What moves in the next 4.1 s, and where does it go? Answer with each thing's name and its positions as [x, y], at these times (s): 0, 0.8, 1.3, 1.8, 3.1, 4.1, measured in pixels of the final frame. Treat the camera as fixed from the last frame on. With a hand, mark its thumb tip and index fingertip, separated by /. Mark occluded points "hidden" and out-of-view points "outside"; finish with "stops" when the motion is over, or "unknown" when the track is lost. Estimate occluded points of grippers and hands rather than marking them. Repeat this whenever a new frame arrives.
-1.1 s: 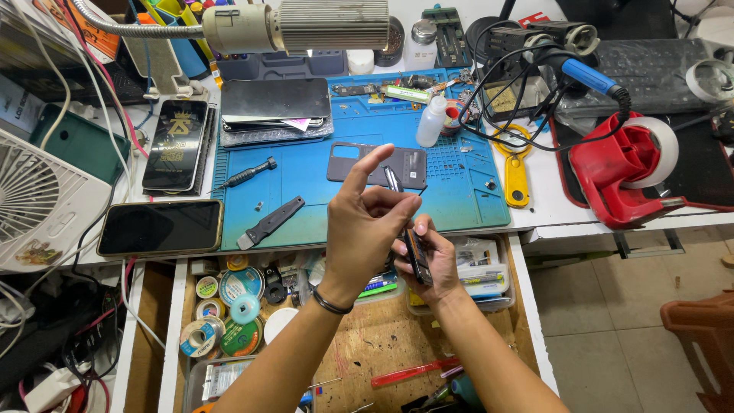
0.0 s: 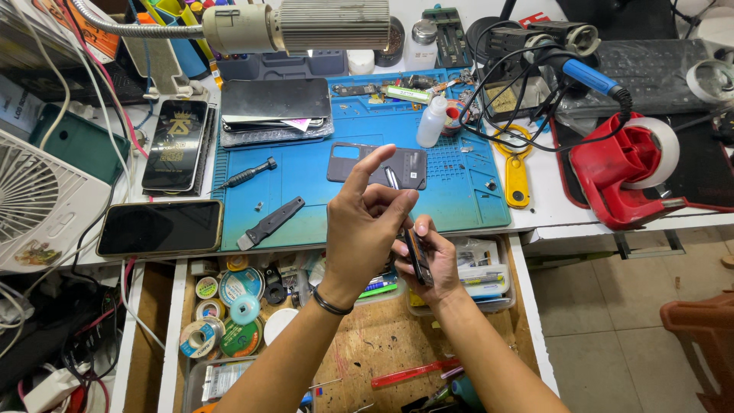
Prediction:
left hand: [414, 194]/[391, 146] [365, 179]/[379, 167] [366, 187]/[369, 179] [383, 185]/[382, 182] [398, 185]/[396, 179] [399, 184]/[395, 178]

